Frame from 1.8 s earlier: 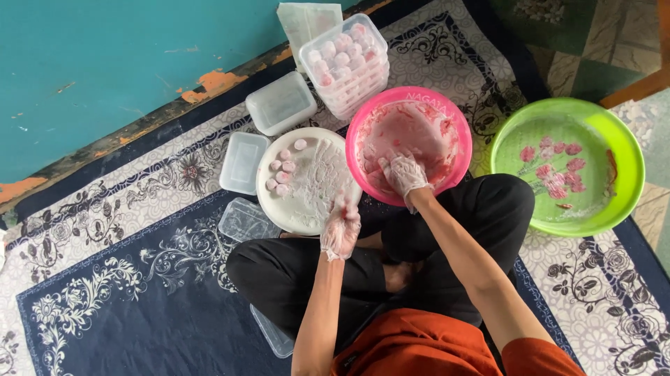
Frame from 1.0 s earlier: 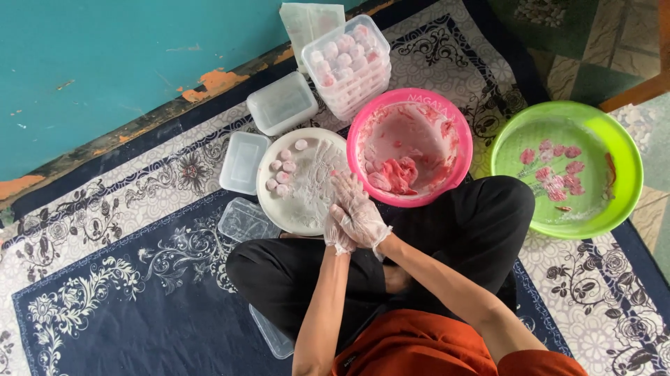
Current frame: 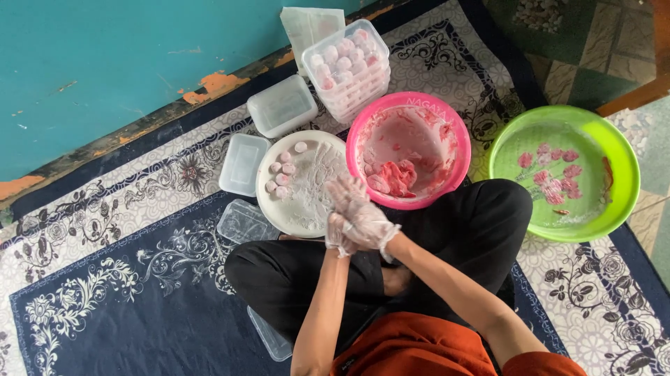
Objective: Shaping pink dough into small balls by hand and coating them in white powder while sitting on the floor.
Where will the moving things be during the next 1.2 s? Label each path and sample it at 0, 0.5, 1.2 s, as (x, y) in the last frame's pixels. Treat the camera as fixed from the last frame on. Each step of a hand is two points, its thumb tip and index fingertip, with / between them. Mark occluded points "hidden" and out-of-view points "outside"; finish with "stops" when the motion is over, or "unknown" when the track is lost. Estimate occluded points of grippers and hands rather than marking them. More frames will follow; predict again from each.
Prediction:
left hand: (326, 195)/(331, 182) (332, 198)/(330, 176) (320, 185)/(322, 160)

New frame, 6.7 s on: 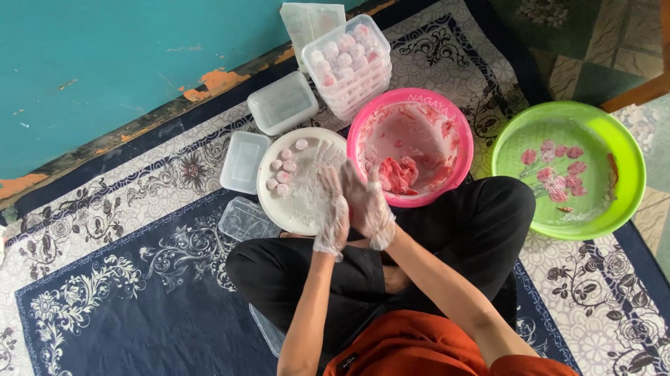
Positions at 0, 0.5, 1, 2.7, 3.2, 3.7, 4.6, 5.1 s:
small pink dough ball: hidden hidden (339, 208) hidden (320, 181) (327, 183) (311, 193) hidden
left hand: (347, 194)/(334, 167) (321, 185)/(307, 163) (340, 210)/(334, 197) (307, 194)/(306, 194) (326, 204)/(315, 183) (315, 186)/(318, 190) (304, 177)/(304, 178) (314, 197)/(315, 183)
right hand: (374, 166)/(345, 159) (356, 195)/(329, 197) (351, 175)/(344, 158) (341, 200)/(332, 180) (317, 185)/(326, 161) (319, 181)/(319, 181) (320, 204)/(318, 184) (297, 185)/(297, 172)

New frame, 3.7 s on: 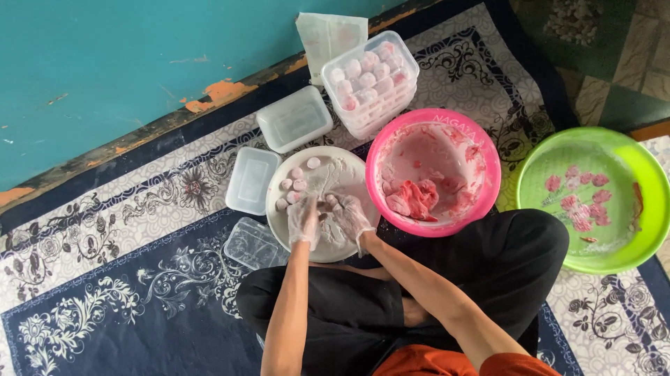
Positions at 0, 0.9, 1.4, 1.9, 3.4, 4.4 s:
small pink dough ball: (331, 200) (315, 210) hidden hidden hidden (307, 191)
left hand: (318, 201)/(321, 205) (308, 193)/(307, 193) (317, 212)/(317, 197) (318, 197)/(325, 183) (282, 185)/(284, 174) (400, 201)/(394, 178)
right hand: (323, 197)/(322, 197) (322, 218)/(320, 196) (302, 204)/(302, 189) (311, 201)/(305, 202) (367, 182)/(360, 178) (394, 177)/(394, 181)

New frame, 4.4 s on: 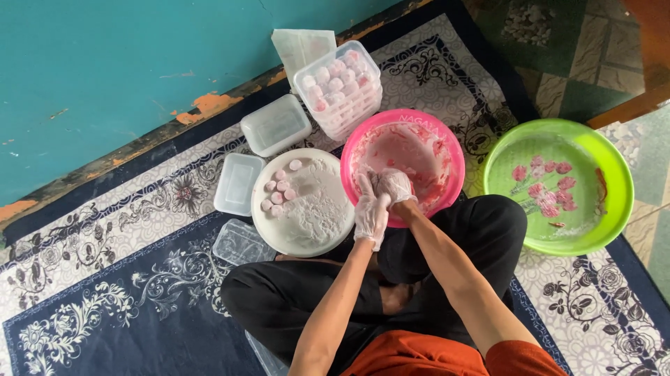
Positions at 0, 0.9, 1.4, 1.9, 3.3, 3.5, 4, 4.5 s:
left hand: (382, 198)/(374, 177) (391, 193)/(385, 181) (393, 202)/(389, 204) (397, 191)/(390, 184) (360, 186)/(357, 169) (376, 197)/(379, 177) (354, 185)/(373, 184) (361, 184)/(378, 185)
right hand: (375, 177)/(377, 181) (378, 164)/(387, 179) (374, 166)/(383, 177) (398, 129)/(390, 132) (352, 191)/(355, 188) (351, 187)/(361, 187) (348, 184)/(352, 183) (352, 182)/(353, 178)

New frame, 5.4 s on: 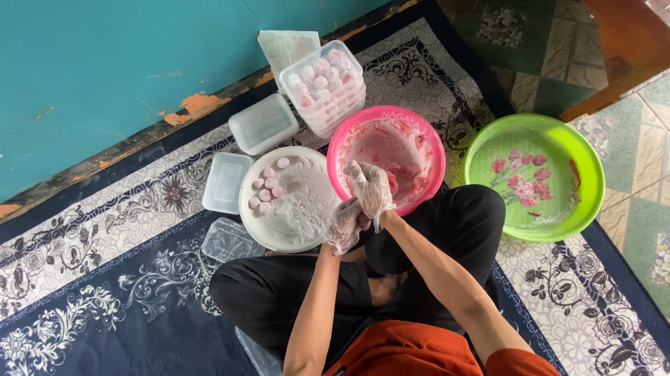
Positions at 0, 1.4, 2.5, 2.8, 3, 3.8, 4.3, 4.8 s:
left hand: (365, 197)/(361, 212) (379, 186)/(370, 189) (332, 181)/(321, 160) (335, 197)/(331, 179) (358, 200)/(346, 181) (325, 183)/(320, 165) (337, 195)/(330, 174) (327, 194)/(335, 175)
right hand: (350, 165)/(348, 180) (412, 135)/(387, 141) (327, 192)/(323, 163) (330, 199)/(325, 169) (340, 177)/(335, 154) (330, 194)/(326, 170) (333, 182)/(324, 162) (346, 189)/(326, 171)

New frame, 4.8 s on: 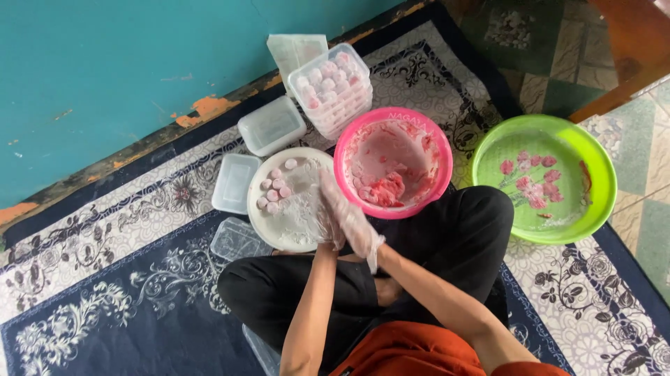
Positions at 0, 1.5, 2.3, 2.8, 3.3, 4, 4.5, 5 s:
small pink dough ball: hidden (293, 208) hidden hidden hidden (314, 204) hidden hidden
left hand: (329, 194)/(338, 176) (280, 203)/(290, 212) (299, 196)/(297, 181) (307, 197)/(301, 179) (307, 191)/(296, 174) (291, 177)/(275, 158) (316, 182)/(318, 166) (318, 189)/(311, 174)
right hand: (347, 189)/(328, 172) (310, 217)/(307, 197) (299, 203)/(296, 190) (302, 189)/(299, 180) (298, 186)/(288, 181) (318, 186)/(302, 192) (324, 161)/(314, 173) (313, 194)/(308, 197)

